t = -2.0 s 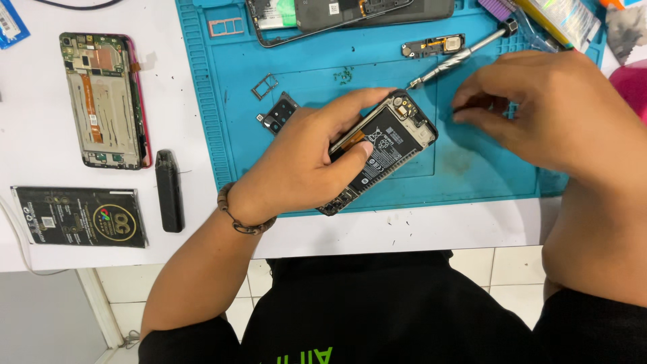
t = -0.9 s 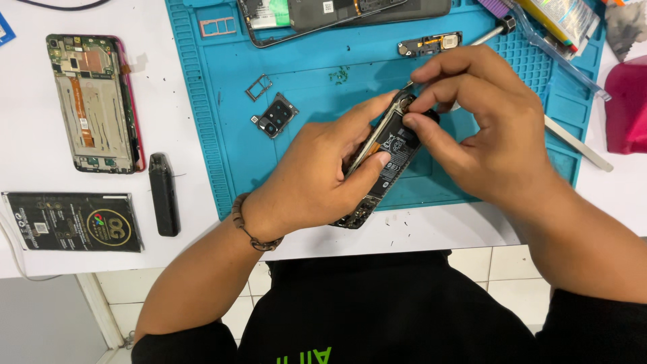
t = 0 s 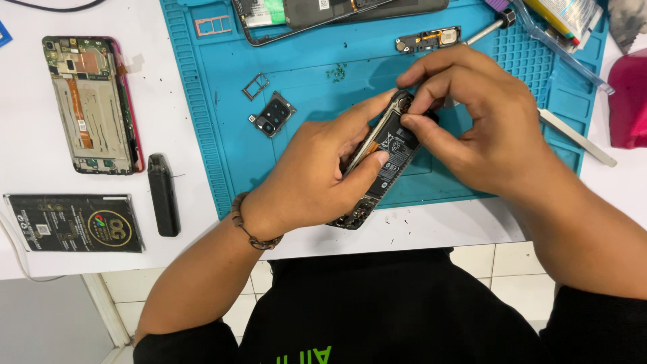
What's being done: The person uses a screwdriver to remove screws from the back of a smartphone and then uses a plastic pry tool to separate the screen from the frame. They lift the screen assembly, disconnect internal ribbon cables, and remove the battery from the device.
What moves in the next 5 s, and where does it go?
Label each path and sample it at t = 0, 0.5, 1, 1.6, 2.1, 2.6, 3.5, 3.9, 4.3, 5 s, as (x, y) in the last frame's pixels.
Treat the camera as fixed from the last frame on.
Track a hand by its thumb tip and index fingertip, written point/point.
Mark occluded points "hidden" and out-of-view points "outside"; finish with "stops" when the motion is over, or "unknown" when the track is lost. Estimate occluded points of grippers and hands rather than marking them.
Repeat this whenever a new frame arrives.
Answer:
opened smartphone with orange sticker: (380, 160) (379, 152) (383, 149) (368, 60) (305, 86) (307, 90) (317, 97) (316, 96) (321, 99) (324, 108)
black phone battery: (391, 158) (387, 147) (389, 147) (398, 75) (325, 113) (328, 119) (330, 125) (335, 125) (341, 130) (344, 138)
thin pry pick: hidden hidden hidden hidden (454, 94) (454, 94) (458, 98) (391, 124) (388, 120) (381, 116)
left hand: (383, 160)/(397, 95) (379, 153)/(387, 86) (376, 153)/(388, 84) (307, 134)/(317, 58) (280, 88)/(323, 48) (274, 101)/(324, 56) (274, 104)/(338, 58) (263, 110)/(350, 69) (272, 125)/(345, 78) (294, 136)/(329, 91)
right hand: (406, 118)/(417, 118) (408, 118)/(411, 110) (413, 127)/(418, 105) (445, 112)/(457, 35) (465, 71)/(476, 35) (462, 108)/(473, 87) (467, 116)/(472, 93) (402, 134)/(414, 123) (397, 131)/(420, 124) (391, 126)/(396, 126)

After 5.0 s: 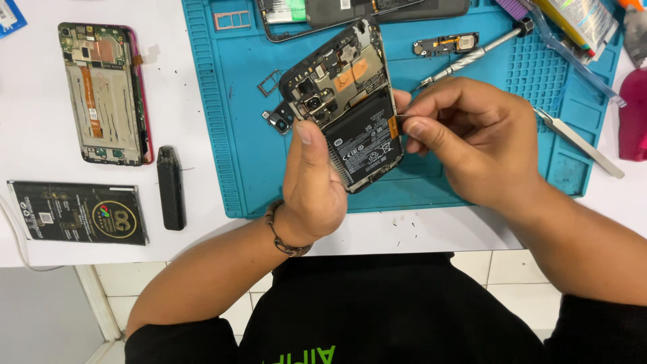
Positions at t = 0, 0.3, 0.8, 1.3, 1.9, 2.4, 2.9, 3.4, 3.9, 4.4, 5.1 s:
opened smartphone with orange sticker: (344, 106) (344, 105) (350, 108) (355, 111) (357, 106) (344, 94) (337, 93) (336, 94) (333, 87) (328, 96) (314, 99)
black phone battery: (362, 138) (361, 138) (364, 147) (369, 151) (372, 154) (358, 171) (313, 173) (316, 178) (352, 164) (372, 151) (348, 138)
thin pry pick: (402, 116) (403, 120) (408, 145) (412, 151) (414, 152) (388, 189) (400, 173) hidden hidden hidden hidden
left hand: (313, 133)/(349, 90) (332, 144)/(314, 122) (336, 144)/(318, 124) (323, 129)/(363, 96) (330, 134)/(374, 110) (297, 116)/(386, 97) (286, 102)/(371, 76) (288, 113)/(369, 70) (296, 124)/(380, 83) (327, 118)/(371, 86) (295, 115)/(356, 82)
right hand: (409, 127)/(414, 127) (413, 130)/(412, 127) (409, 142)/(413, 141) (409, 148)/(420, 146) (406, 148)/(413, 148) (399, 195)/(401, 187) (408, 177)/(405, 159) (397, 164)/(417, 130) (376, 204)/(380, 174) (394, 186)/(423, 187) (408, 172)/(414, 151)

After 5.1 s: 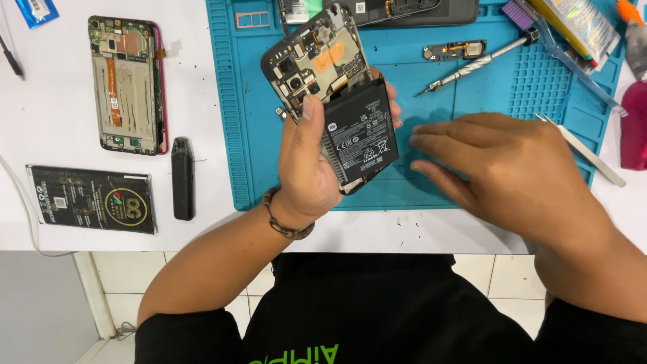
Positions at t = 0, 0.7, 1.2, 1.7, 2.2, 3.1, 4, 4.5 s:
opened smartphone with orange sticker: (330, 93) (369, 118) (371, 233) (348, 252) (348, 252) (327, 237) (333, 250) (332, 248)
black phone battery: (360, 131) (402, 160) (407, 247) (381, 280) (385, 281) (431, 208) (409, 175) (409, 175)
clear plastic battery film with orange tab: hidden hidden hidden hidden hidden (339, 249) (348, 266) (357, 269)
left hand: (312, 107)/(369, 80) (347, 149)/(403, 113) (384, 291)/(379, 162) (360, 293)/(370, 210) (355, 287)/(362, 210) (327, 269)/(314, 177) (339, 287)/(333, 192) (336, 275)/(332, 195)
right hand: (415, 170)/(421, 150) (399, 197)/(415, 149) (381, 290)/(378, 267) (351, 296)/(374, 293) (358, 282)/(372, 288) (402, 219)/(401, 203) (354, 284)/(366, 279) (372, 279)/(379, 290)

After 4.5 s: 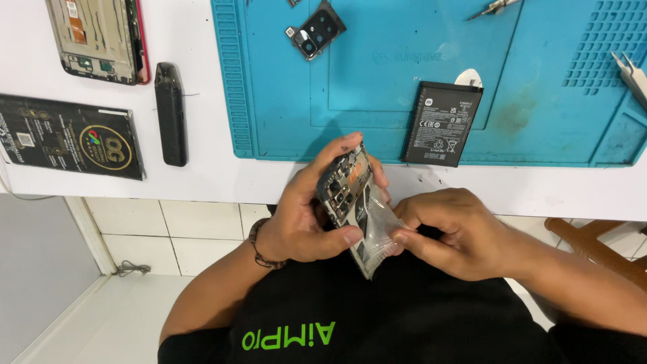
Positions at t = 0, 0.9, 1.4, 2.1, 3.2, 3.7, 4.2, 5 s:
opened smartphone with orange sticker: (356, 208) (332, 200) (382, 105) (407, 94) (398, 95) (392, 86) (392, 79) (585, 93)
clear plastic battery film with orange tab: (379, 231) (502, 188) (582, 107) outside outside outside outside (483, 221)
left hand: (359, 238)/(358, 145) (317, 204)/(332, 115) (387, 83)/(389, 23) (408, 75)/(406, 8) (404, 80)/(395, 7) (394, 72)/outside (389, 72)/outside (429, 207)/(470, 207)
right hand: (397, 243)/(402, 254) (534, 208)/(560, 224) (604, 113)/outside outside outside unknown

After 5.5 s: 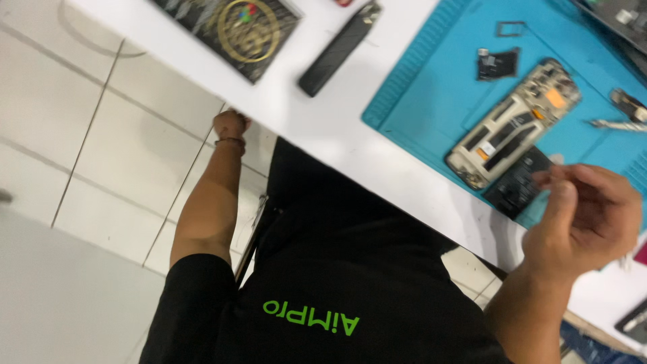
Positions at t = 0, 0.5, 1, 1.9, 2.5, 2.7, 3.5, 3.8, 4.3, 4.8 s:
opened smartphone with orange sticker: (513, 123) (513, 123) (513, 123) (401, 141) (419, 97) (413, 97) (400, 97) (396, 96) (362, 69) (337, 54)
left hand: (237, 117)/(242, 116) (247, 207)/(241, 189) (401, 167)/(358, 96) (404, 163)/(383, 112) (366, 95)/(401, 56) (369, 99)/(397, 67) (365, 97)/(389, 65) (360, 91)/(391, 59) (311, 64)/(368, 38) (298, 95)/(343, 26)
right hand: (568, 182)/(571, 181) (467, 115)/(477, 89) (459, 112)/(462, 99) (413, 136)/(431, 125) (430, 83)/(446, 85) (425, 87)/(442, 87) (418, 89)/(433, 87) (421, 93)/(427, 107) (420, 128)/(453, 107) (403, 137)/(412, 78)

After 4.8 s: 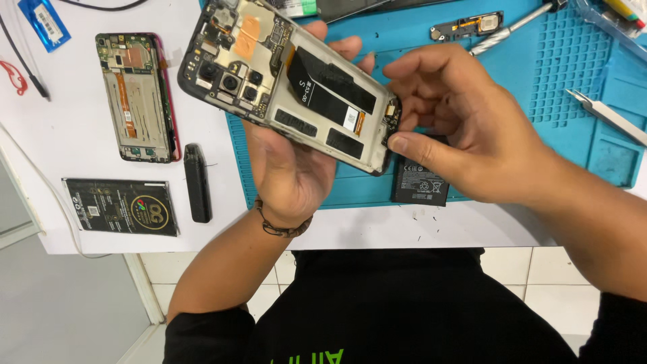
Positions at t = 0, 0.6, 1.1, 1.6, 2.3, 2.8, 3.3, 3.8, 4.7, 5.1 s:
opened smartphone with orange sticker: (291, 86) (308, 93) (317, 97) (341, 86) (340, 81) (332, 87) (395, 108) (414, 117) (389, 95) (388, 89)
left hand: (262, 134)/(301, 44) (305, 152)/(258, 56) (329, 138)/(241, 41) (346, 121)/(247, 38) (349, 113)/(257, 40) (329, 110)/(241, 41) (360, 163)/(343, 130) (403, 190)/(397, 128) (386, 142)/(385, 99) (371, 133)/(386, 98)
right hand: (394, 147)/(393, 80) (382, 190)/(384, 131) (385, 184)/(378, 143) (409, 171)/(381, 142) (410, 159)/(384, 140) (420, 166)/(403, 123) (477, 133)/(456, 90) (477, 135)/(454, 88) (455, 117)/(449, 101) (450, 133)/(446, 127)

